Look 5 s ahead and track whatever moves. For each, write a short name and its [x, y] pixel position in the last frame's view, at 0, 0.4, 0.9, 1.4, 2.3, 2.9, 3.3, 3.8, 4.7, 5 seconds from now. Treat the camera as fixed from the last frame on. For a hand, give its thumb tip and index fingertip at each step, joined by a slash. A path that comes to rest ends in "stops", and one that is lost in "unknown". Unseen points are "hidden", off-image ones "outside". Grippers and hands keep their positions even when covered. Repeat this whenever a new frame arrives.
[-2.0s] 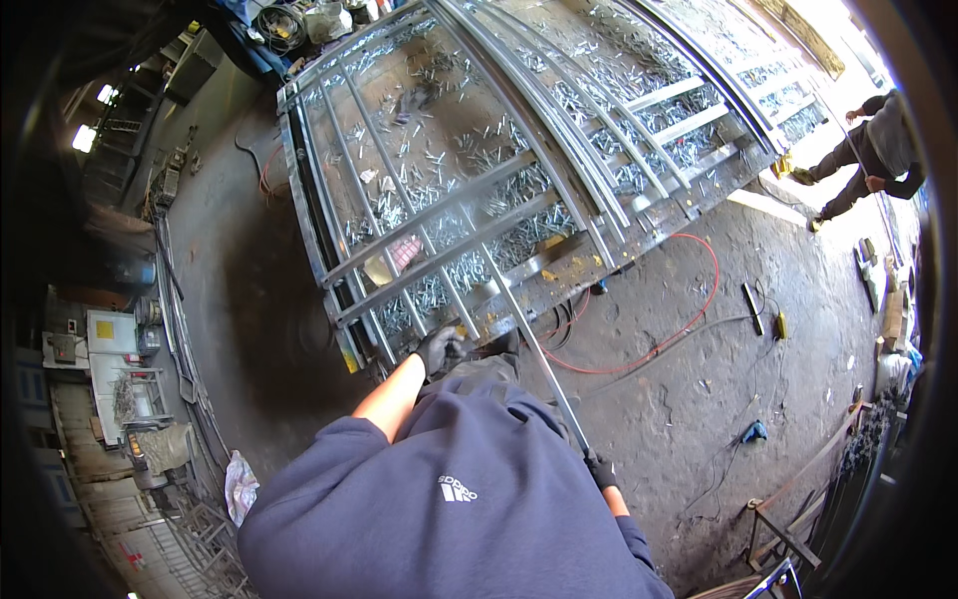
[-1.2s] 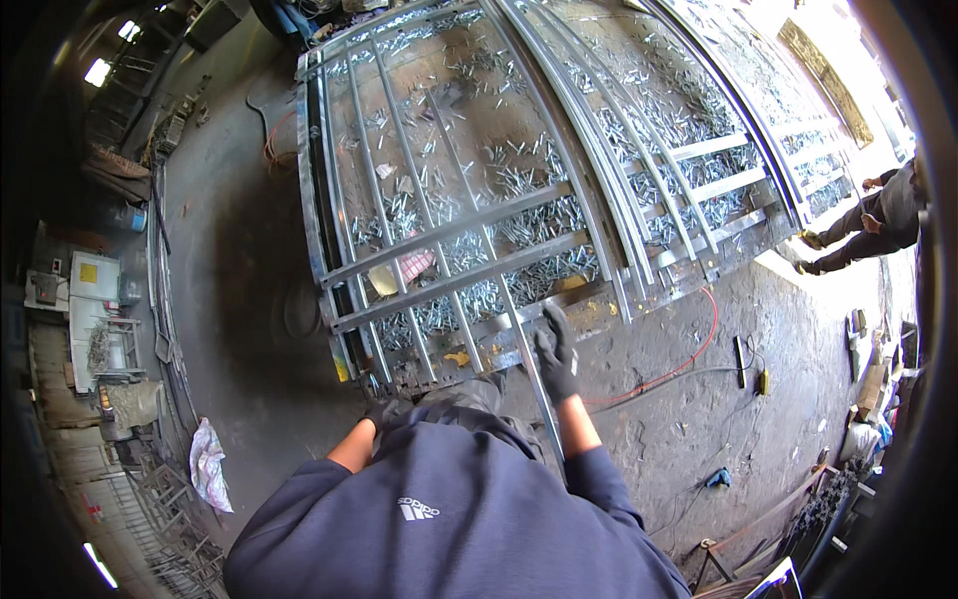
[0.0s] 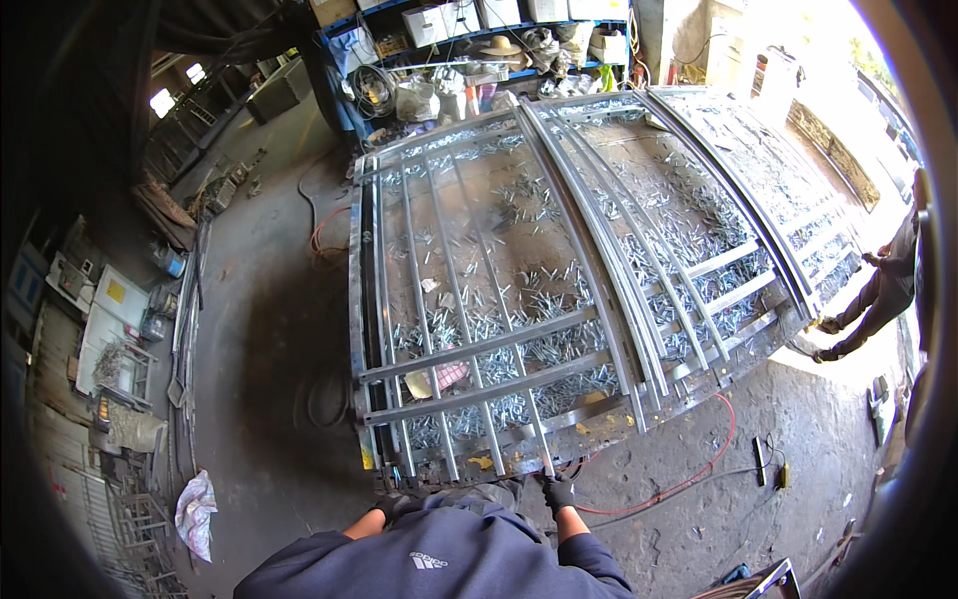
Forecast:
left hand: [420, 508]/[414, 506] [412, 501]/[405, 500] [386, 496]/[388, 502] [391, 480]/[392, 482] [495, 286]/[497, 291] [499, 289]/[502, 293] [499, 292]/[501, 293] [499, 306]/[502, 308] [455, 460]/[442, 439] [485, 498]/[471, 480]
right hand: [545, 473]/[543, 478] [546, 471]/[544, 478] [547, 474]/[544, 476] [545, 472]/[542, 476] [560, 502]/[554, 508] [544, 530]/[548, 520] [558, 503]/[552, 511] [542, 468]/[540, 471] [634, 368]/[637, 340] [631, 401]/[639, 375]

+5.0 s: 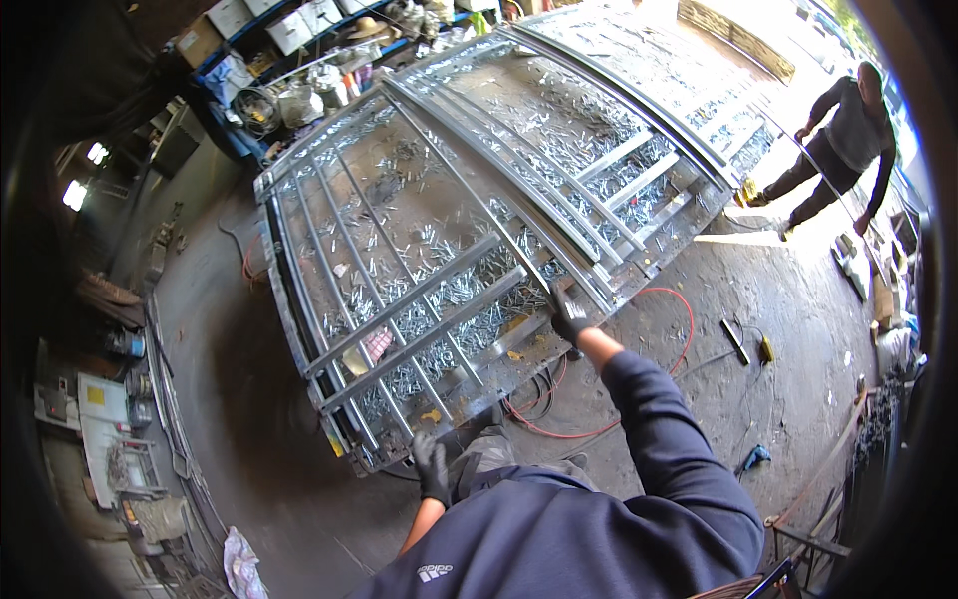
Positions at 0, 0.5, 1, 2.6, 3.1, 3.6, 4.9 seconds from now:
long galvanized steel tube: [476, 201] [545, 361] [567, 419] [522, 364] [474, 298] [459, 279] [433, 239]
left hand: [441, 448]/[424, 435] [562, 422]/[560, 417] [562, 407]/[570, 416] [451, 488]/[448, 481] [440, 475]/[432, 470] [440, 496]/[432, 497] [424, 456]/[417, 456]
right hand: [553, 316]/[552, 289] [639, 533]/[642, 537] [632, 541]/[630, 542] [622, 498]/[620, 508] [534, 386]/[536, 373] [570, 423]/[563, 426] [541, 398]/[540, 402]

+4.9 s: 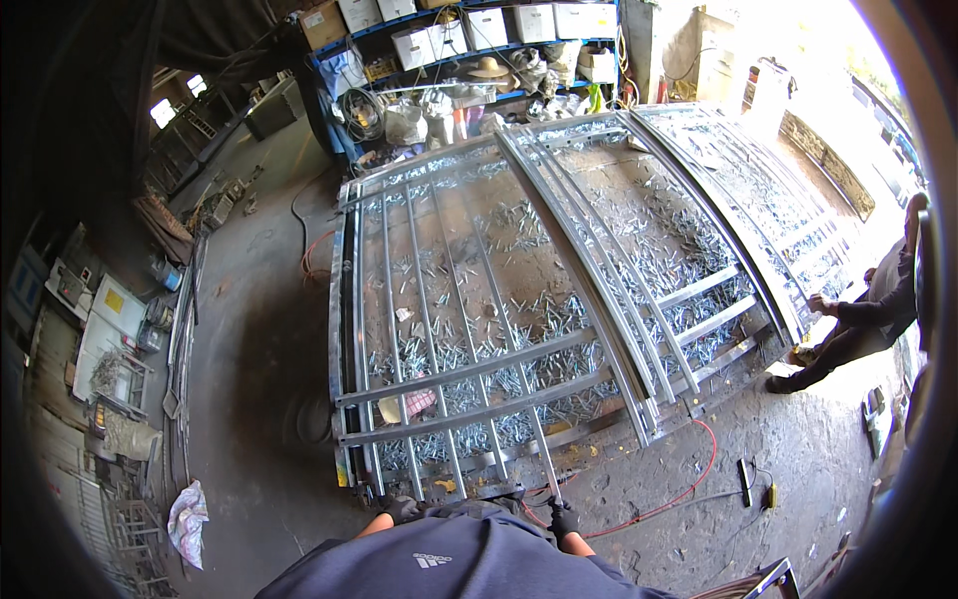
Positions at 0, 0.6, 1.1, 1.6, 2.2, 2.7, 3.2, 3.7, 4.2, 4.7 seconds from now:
long galvanized steel tube: hidden hidden hidden hidden hidden hidden hidden [581, 294] [582, 375] [605, 516]
left hand: [423, 515]/[416, 511] [411, 514]/[404, 515] [414, 511]/[407, 508] [421, 492]/[425, 500] [491, 408]/[486, 390] [534, 402]/[529, 380] [532, 404]/[525, 381] [528, 403]/[521, 378] [569, 504]/[560, 494] [588, 480]/[597, 488]
right hand: [553, 500]/[551, 502] [555, 499]/[553, 503] [555, 498]/[554, 503] [557, 497]/[554, 501] [554, 498]/[553, 502] [553, 503]/[551, 509] [537, 470]/[538, 475] [631, 426]/[638, 418] [614, 538]/[614, 539] outside

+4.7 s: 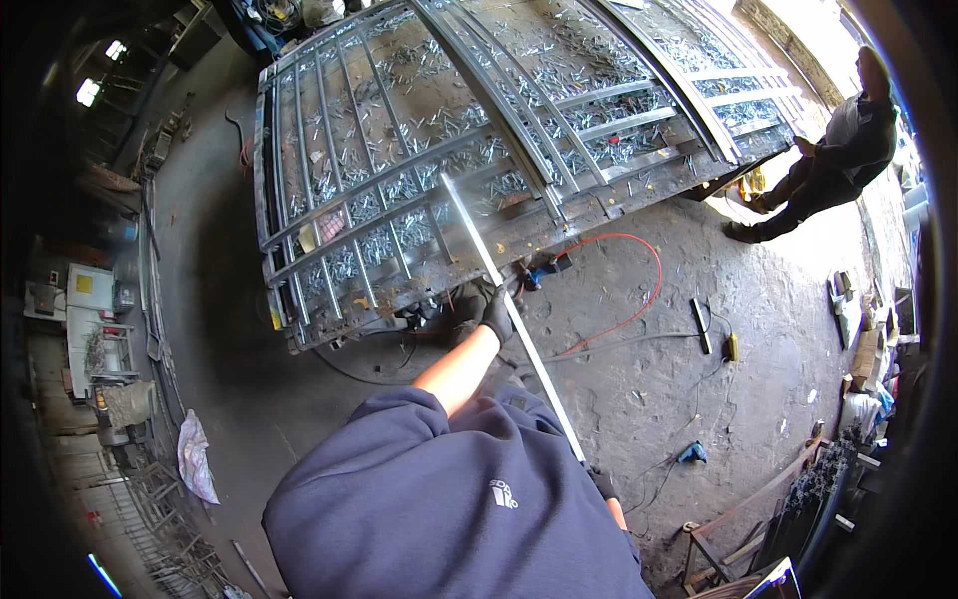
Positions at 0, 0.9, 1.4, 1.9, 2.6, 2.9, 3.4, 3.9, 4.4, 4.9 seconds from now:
long galvanized steel tube: [512, 311] [514, 300] [502, 270] [482, 223] [454, 156] [442, 132] [431, 115] [431, 123] stops
bundle of galvanized steel tubes: [501, 102] [501, 102] [501, 102] [501, 102] [501, 102] [501, 102] [501, 102] [501, 102] [484, 101] [530, 82]
left hand: [501, 282]/[513, 293] [494, 269]/[501, 273] [403, 306]/[408, 314] [400, 287]/[406, 293] [392, 276]/[398, 280] [397, 278]/[403, 282] [390, 254]/[396, 259] [404, 238]/[407, 235] [499, 130]/[465, 123] [549, 119]/[507, 107]
right hand: [584, 467]/[581, 475] [574, 474]/[571, 477] [568, 441]/[564, 450] [566, 421]/[563, 430] [522, 301]/[524, 302] [513, 307]/[507, 305] [508, 292]/[503, 294] [503, 250]/[508, 246] [531, 200]/[537, 169] [592, 188]/[588, 171]

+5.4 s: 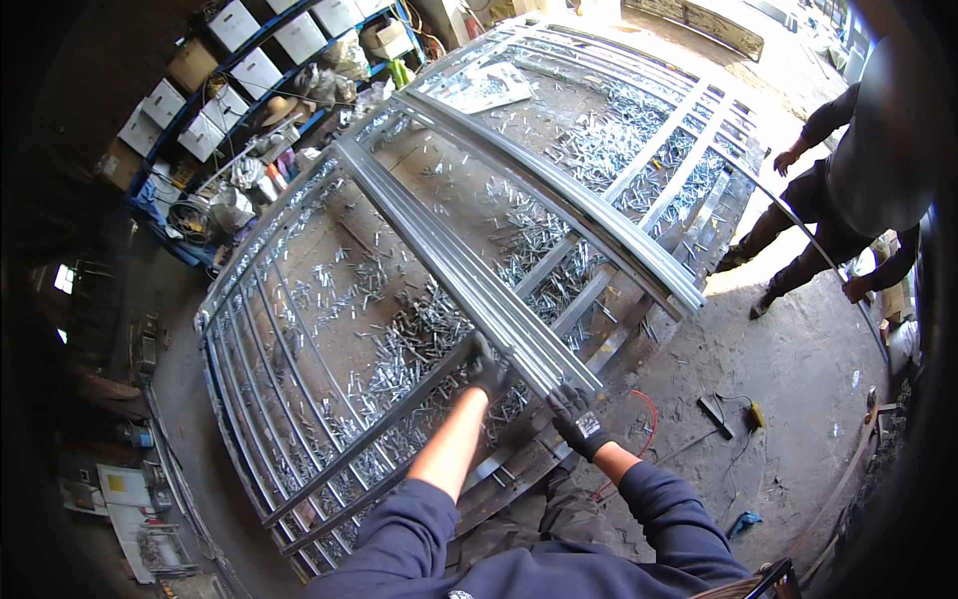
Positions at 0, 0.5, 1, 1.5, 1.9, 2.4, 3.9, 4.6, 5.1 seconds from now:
long galvanized steel tube: hidden [449, 337] [452, 364] [535, 518] [542, 558] [514, 561] [417, 440] [385, 402] [382, 386]
left hand: [513, 349]/[474, 336] [501, 423]/[516, 421] [462, 556]/[472, 551] [555, 541]/[567, 544] [527, 514]/[542, 515] [488, 489]/[506, 497] [415, 547]/[417, 547] [404, 543]/[410, 545] [400, 549]/[405, 550]
right hand: [560, 419]/[552, 399] [555, 453]/[565, 431] [528, 463]/[532, 455] outside outside outside [478, 498]/[484, 478] [527, 521]/[526, 526] [537, 519]/[532, 524]

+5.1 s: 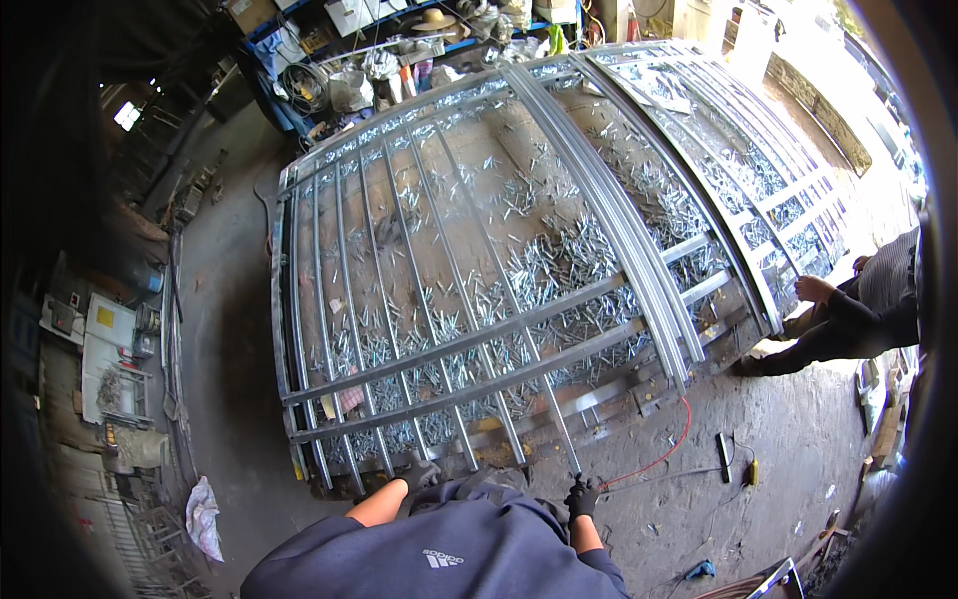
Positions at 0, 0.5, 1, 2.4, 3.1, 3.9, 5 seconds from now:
long galvanized steel tube: [509, 292] [508, 274] [527, 302] stops
long galvanized steel tube: hidden hidden [613, 232] [667, 433] [640, 469] [617, 468] [603, 464]
left hand: [439, 469]/[440, 472] [437, 458]/[437, 465] [440, 460]/[444, 465] [663, 434]/[669, 443] [573, 307]/[583, 317] [605, 413]/[610, 422] [582, 426]/[581, 428]
right hand: [584, 476]/[577, 479] [552, 448]/[556, 437] [652, 370]/[659, 358] [680, 573]/[676, 577] [688, 580]/[671, 596] outside [642, 595]/[638, 598]

